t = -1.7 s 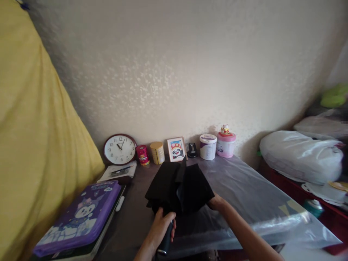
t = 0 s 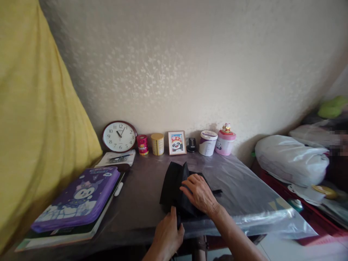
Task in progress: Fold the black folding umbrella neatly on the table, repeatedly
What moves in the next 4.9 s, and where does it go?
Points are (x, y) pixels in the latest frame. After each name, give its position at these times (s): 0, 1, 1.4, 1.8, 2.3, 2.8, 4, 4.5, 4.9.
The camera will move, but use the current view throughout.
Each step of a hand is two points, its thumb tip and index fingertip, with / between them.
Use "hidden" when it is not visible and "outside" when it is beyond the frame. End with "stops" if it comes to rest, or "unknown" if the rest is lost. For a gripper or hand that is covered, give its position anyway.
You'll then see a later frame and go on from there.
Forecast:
black folding umbrella: (183, 191) (185, 192) (190, 193) (187, 194) (185, 195) (187, 194) stops
left hand: (179, 223)/(174, 205) (180, 225)/(177, 208) (180, 224)/(172, 201) (181, 224)/(171, 200) (180, 231)/(171, 202) (180, 229)/(175, 209) (183, 235)/(174, 202) stops
right hand: (182, 188)/(182, 185) (190, 184)/(190, 181) unknown

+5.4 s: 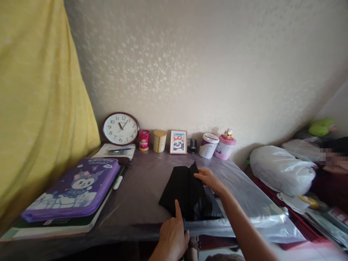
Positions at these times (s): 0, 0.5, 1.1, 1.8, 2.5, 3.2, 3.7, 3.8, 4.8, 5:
left hand: (183, 231)/(176, 201) (183, 233)/(174, 205) (183, 216)/(181, 203) (183, 227)/(181, 199) (181, 226)/(179, 200) (181, 224)/(176, 204) stops
right hand: (194, 175)/(194, 176) (177, 175)/(180, 177) (175, 179)/(172, 178) (174, 187)/(171, 186) (176, 178)/(173, 177) (167, 196)/(164, 199) (200, 171)/(204, 169) (200, 174)/(205, 179) (183, 172)/(182, 175) (179, 173)/(179, 176)

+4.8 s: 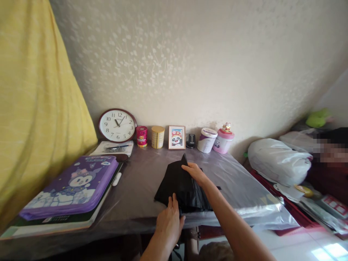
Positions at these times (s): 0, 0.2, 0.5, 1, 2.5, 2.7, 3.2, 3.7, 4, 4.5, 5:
left hand: (179, 216)/(174, 195) (178, 216)/(173, 198) (178, 214)/(172, 198) (180, 203)/(180, 196) (179, 215)/(179, 195) (179, 213)/(179, 193) (179, 214)/(178, 192) (179, 214)/(178, 192) (179, 213)/(177, 192) (177, 214)/(175, 194) (177, 217)/(173, 199)
right hand: (181, 166)/(180, 169) (178, 167)/(178, 171) (176, 168)/(176, 173) (175, 175)/(171, 174) (161, 188)/(161, 197) (171, 177)/(169, 176) (200, 169)/(200, 172) (196, 176)/(196, 179) (190, 170)/(190, 171) (179, 165)/(179, 165) (173, 168)/(172, 166)

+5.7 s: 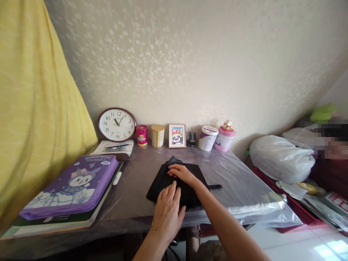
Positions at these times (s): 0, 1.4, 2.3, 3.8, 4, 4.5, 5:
left hand: (180, 204)/(180, 189) (179, 213)/(180, 189) (177, 213)/(178, 189) (178, 212)/(178, 189) (178, 212)/(178, 189) (176, 213)/(175, 190) (176, 212)/(173, 193)
right hand: (171, 170)/(167, 168) (165, 174)/(164, 176) (199, 168)/(198, 169) (191, 173)/(190, 172) (189, 171)/(188, 169) (181, 165)/(181, 166) (169, 168)/(170, 166)

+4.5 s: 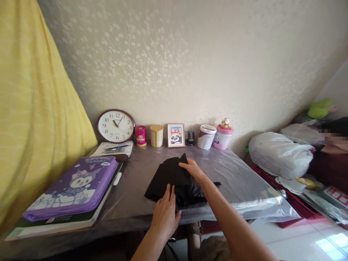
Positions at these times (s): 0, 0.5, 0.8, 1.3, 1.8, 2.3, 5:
left hand: (176, 210)/(174, 188) (175, 210)/(172, 191) (175, 209)/(172, 195) (181, 203)/(180, 188) (176, 207)/(176, 187) (177, 207)/(174, 186) (174, 208)/(170, 184)
right hand: (179, 164)/(179, 164) (168, 167)/(169, 165) (167, 170)/(167, 166) (165, 168)/(165, 166) (171, 171)/(168, 172) (168, 170)/(166, 171) unknown

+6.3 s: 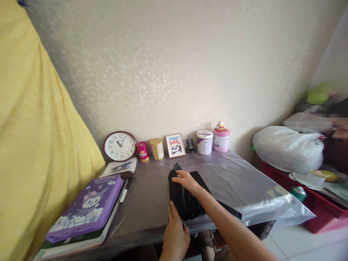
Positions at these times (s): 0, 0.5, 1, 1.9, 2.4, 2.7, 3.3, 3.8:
right hand: (173, 179)/(173, 172) (165, 187)/(166, 183) (167, 189)/(163, 189) (169, 179)/(167, 179) (191, 169)/(190, 167) (196, 174)/(197, 174) (190, 179)/(189, 180) (175, 179)/(176, 180)

